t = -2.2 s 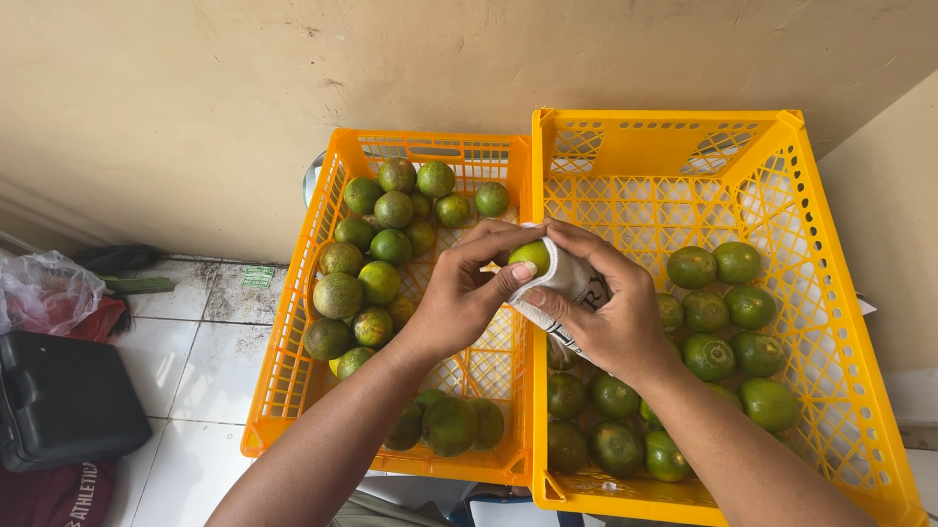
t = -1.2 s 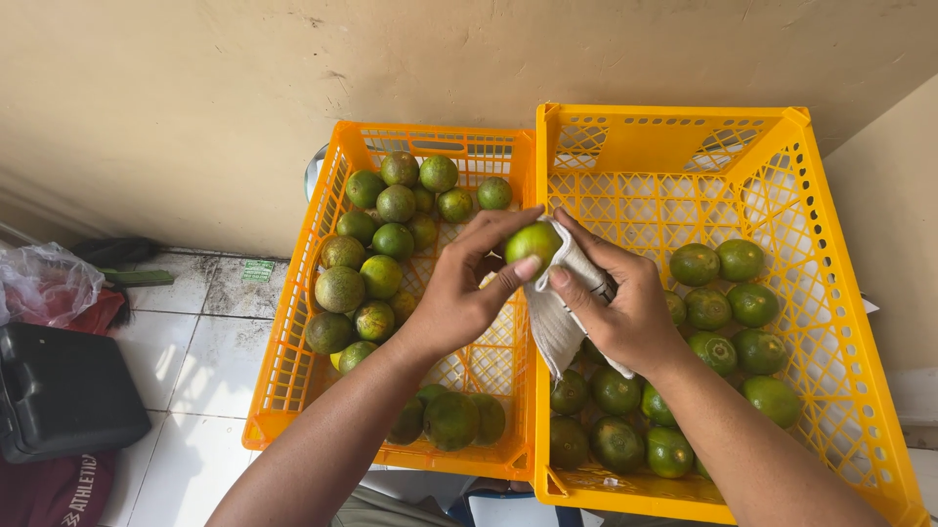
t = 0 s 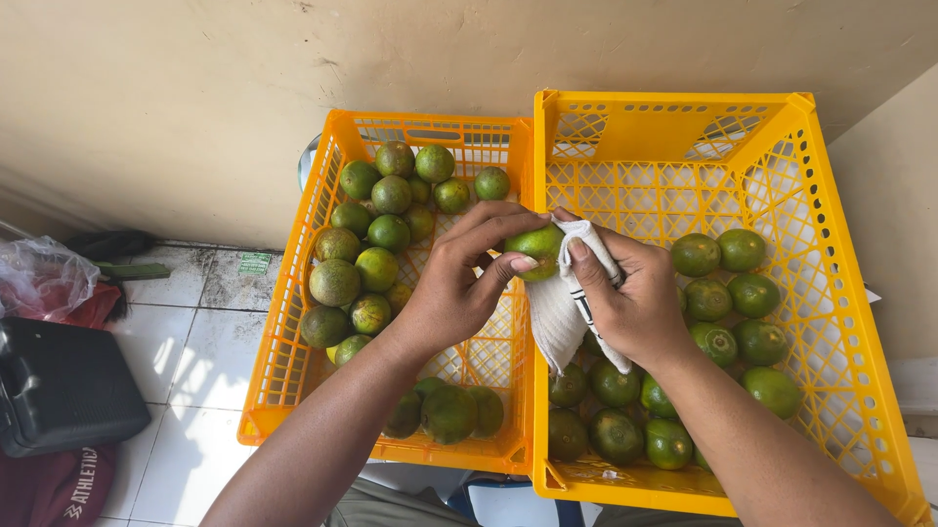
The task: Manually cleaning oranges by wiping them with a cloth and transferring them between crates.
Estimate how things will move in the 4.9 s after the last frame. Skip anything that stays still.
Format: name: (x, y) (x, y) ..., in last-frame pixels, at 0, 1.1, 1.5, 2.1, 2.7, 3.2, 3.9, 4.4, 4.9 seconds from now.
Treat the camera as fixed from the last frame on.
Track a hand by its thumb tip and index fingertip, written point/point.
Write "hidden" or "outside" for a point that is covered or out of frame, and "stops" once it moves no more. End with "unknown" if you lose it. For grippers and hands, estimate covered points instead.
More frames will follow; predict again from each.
white cloth with printed lettering: (561, 300) (562, 293) (563, 293) (567, 292) (653, 156) (524, 252) (526, 271) (543, 296) (556, 288)
green orange: (535, 249) (535, 247) (533, 237) (540, 235) (458, 173) (465, 183) (510, 223) (543, 240) (576, 229)
left hand: (532, 247)/(546, 216) (527, 239)/(546, 207) (535, 263)/(529, 206) (537, 257)/(547, 202) (457, 192)/(442, 146) (467, 190)/(450, 150) (508, 223)/(503, 194) (540, 267)/(541, 216) (564, 272)/(545, 196)
right hand: (573, 237)/(552, 212) (563, 255)/(556, 223) (562, 250)/(559, 216) (580, 251)/(579, 228) (647, 223)/(674, 145) (533, 279)/(508, 255) (520, 293)/(546, 215) (562, 239)/(550, 216) (578, 231)/(580, 200)

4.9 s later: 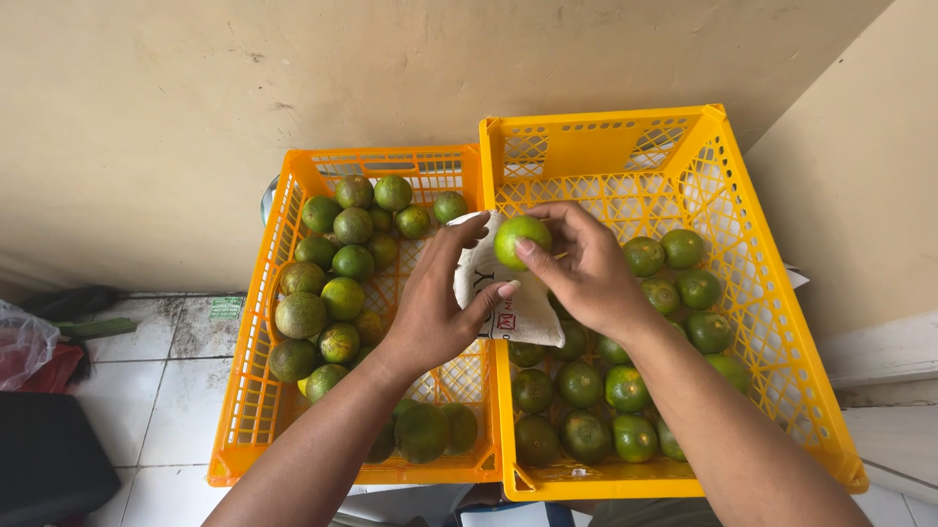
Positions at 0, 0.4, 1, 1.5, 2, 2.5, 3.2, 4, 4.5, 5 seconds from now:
white cloth with printed lettering: (506, 297) (505, 269) (482, 276) (480, 279) (480, 278) (481, 278) (480, 279) (484, 277) (488, 282) (472, 262)
green orange: (522, 242) (599, 239) (602, 266) stops
left hand: (512, 281)/(487, 214) (537, 320)/(533, 283) (590, 345)/(580, 281) (577, 340)/(575, 290) (578, 336)/(580, 292) (586, 339)/(583, 293) (585, 338)/(582, 293) (592, 268)/(593, 248) (429, 226)/(426, 219) (431, 301)/(424, 282)
right hand: (522, 243)/(524, 216) (603, 247)/(605, 221) (602, 262)/(604, 247) (611, 253)/(613, 249) (613, 250)/(606, 241) (606, 256)/(608, 243) (596, 271)/(595, 247) (595, 253)/(592, 221) (471, 350)/(473, 261) (492, 315)/(483, 269)

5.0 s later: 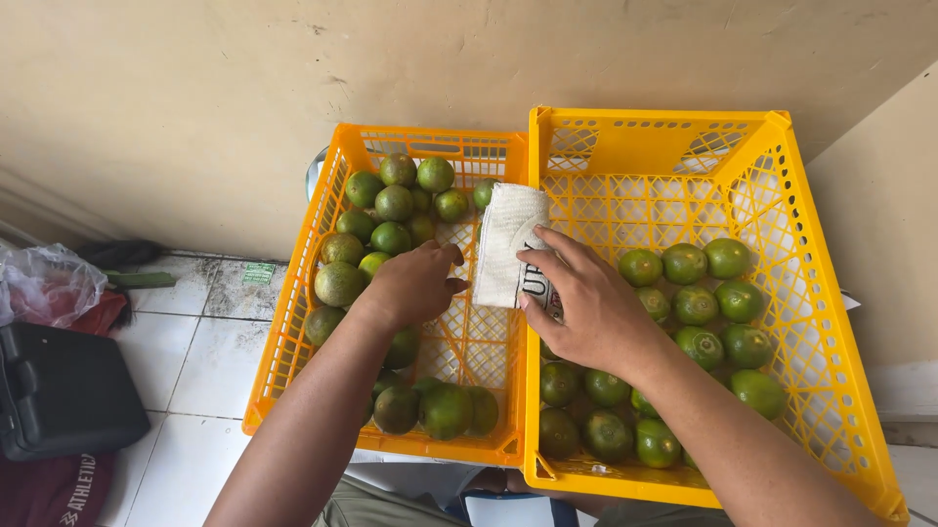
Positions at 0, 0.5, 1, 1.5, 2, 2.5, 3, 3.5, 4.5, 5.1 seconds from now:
white cloth with printed lettering: (511, 246) (511, 246) (516, 228) (530, 239) (546, 240) (566, 261) (538, 260) (562, 251) (561, 267) (565, 258)
green orange: (447, 411) (445, 414) (479, 350) (507, 251) (520, 246) (536, 254) (510, 272) (534, 241) (542, 246) (537, 253)
left hand: (463, 283)/(457, 263) (450, 430)/(462, 383) (500, 322)/(488, 343) (487, 225)/(513, 237) (517, 257)/(519, 234) (546, 299)/(527, 220) (491, 226)/(530, 267) (519, 256)/(528, 216) (519, 256)/(528, 216) (541, 290)/(532, 213)
right hand: (527, 300)/(522, 254) (516, 302)/(515, 266) (545, 254)/(537, 257) (548, 275)/(540, 283) (535, 283)/(538, 214) (567, 267)/(549, 200) (519, 327)/(509, 243) (563, 263)/(556, 202) (571, 261)/(557, 200) (576, 274)/(555, 202)

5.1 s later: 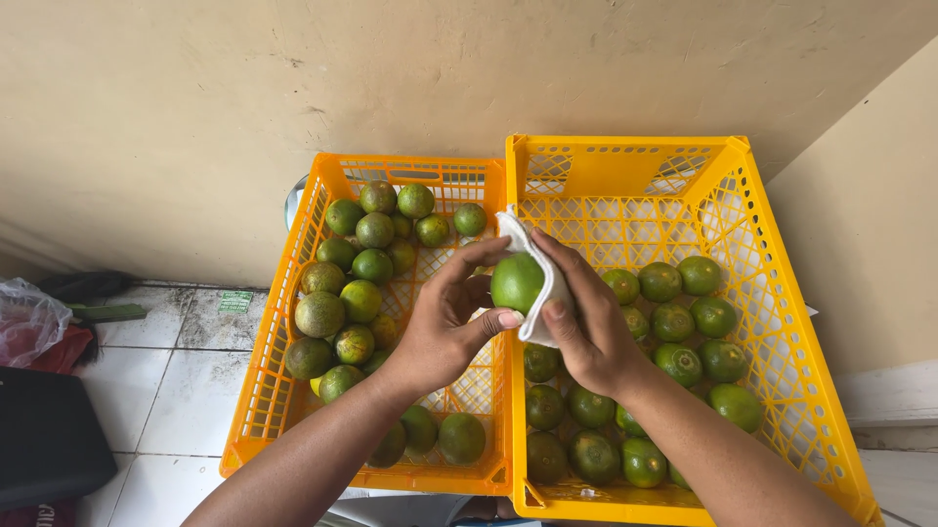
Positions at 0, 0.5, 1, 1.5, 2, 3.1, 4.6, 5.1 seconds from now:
white cloth with printed lettering: (545, 285) (540, 289) (546, 283) (545, 290) (538, 294) (543, 305) (540, 300) (535, 302)
left hand: (523, 316)/(512, 240) (495, 278)/(501, 247) (491, 274)/(504, 250) (521, 317)/(507, 238) (501, 279)/(508, 251) (514, 305)/(529, 258) (511, 299)/(513, 244) (486, 269)/(505, 250)
right hand: (556, 301)/(533, 231) (521, 313)/(530, 238) (534, 303)/(546, 232) (547, 311)/(537, 238) (522, 314)/(530, 234) (532, 311)/(524, 243) (521, 311)/(532, 235) (520, 313)/(527, 237)

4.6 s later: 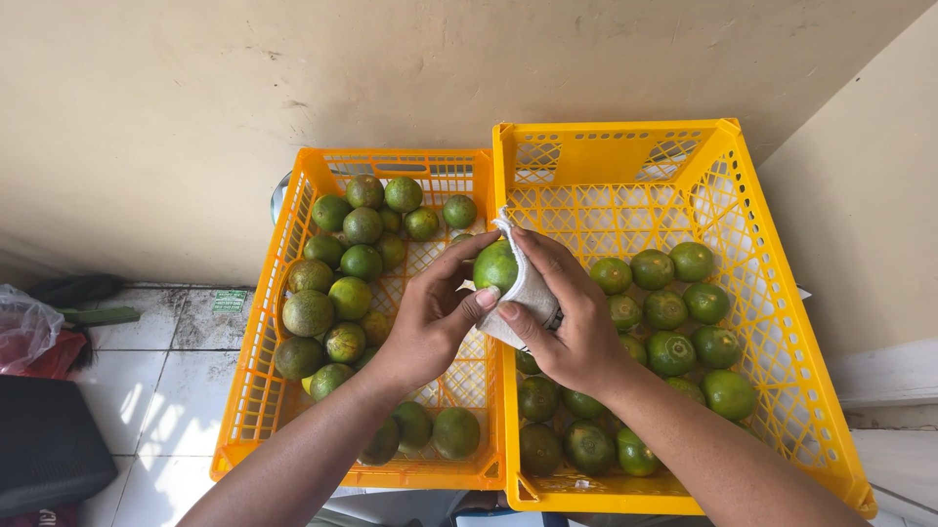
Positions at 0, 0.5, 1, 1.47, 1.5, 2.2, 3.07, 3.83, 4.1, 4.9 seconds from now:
white cloth with printed lettering: (525, 293) (520, 295) (532, 289) (535, 297) (539, 297) (524, 299) (533, 301) (521, 304) (550, 292) (538, 287)
green orange: (497, 268) (494, 277) (502, 262) (508, 279) (511, 282) (501, 278) (502, 265) (489, 285) (512, 263) (503, 266)
left hand: (497, 292)/(498, 236) (471, 263)/(491, 243) (473, 269)/(485, 233) (499, 297)/(510, 245) (503, 302)/(515, 248) (490, 289)/(504, 245) (495, 286)/(496, 236) (481, 265)/(485, 261) (499, 275)/(508, 235) (502, 286)/(502, 239)
right hand: (506, 305)/(515, 226) (505, 307)/(511, 229) (512, 298)/(525, 216) (518, 305)/(520, 229) (524, 302)/(519, 229) (503, 315)/(512, 227) (529, 285)/(523, 228) (492, 320)/(500, 247) (520, 294)/(531, 228) (502, 308)/(526, 236)

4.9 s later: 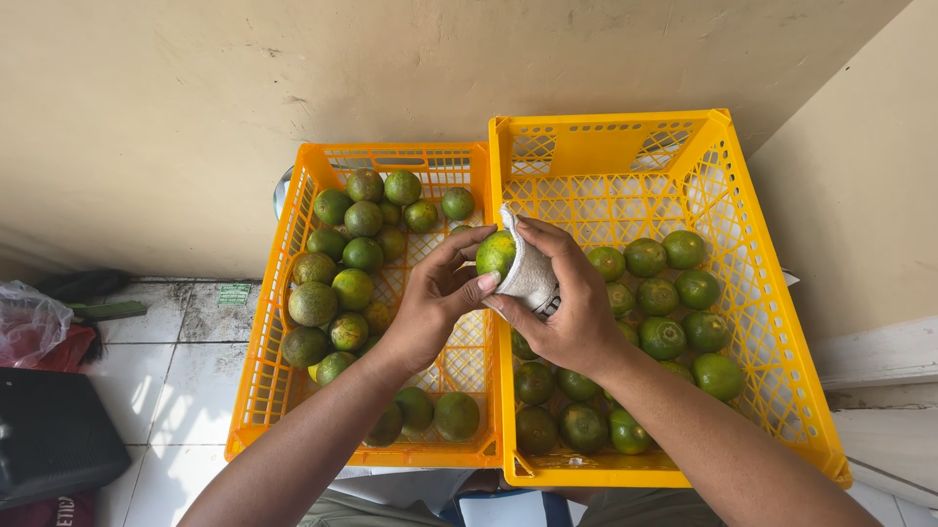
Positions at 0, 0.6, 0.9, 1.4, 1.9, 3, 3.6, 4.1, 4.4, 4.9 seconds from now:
green orange: (497, 256) (495, 256) (506, 266) (495, 262) (502, 258) (499, 256) (498, 263) (491, 266) (485, 272) (495, 256)
left hand: (496, 275)/(496, 230) (488, 279)/(487, 230) (495, 290)/(516, 241) (476, 261)/(496, 233) (484, 265)/(498, 237) (495, 276)/(504, 224) (491, 278)/(499, 238) (481, 264)/(486, 238) (475, 259)/(485, 245) (501, 278)/(497, 233)
right hand: (495, 296)/(518, 228) (512, 281)/(512, 222) (536, 266)/(515, 223) (503, 289)/(509, 219) (518, 283)/(510, 230) (505, 288)/(515, 227) (501, 300)/(506, 224) (497, 304)/(503, 225) (492, 311)/(493, 228) (497, 293)/(512, 214)

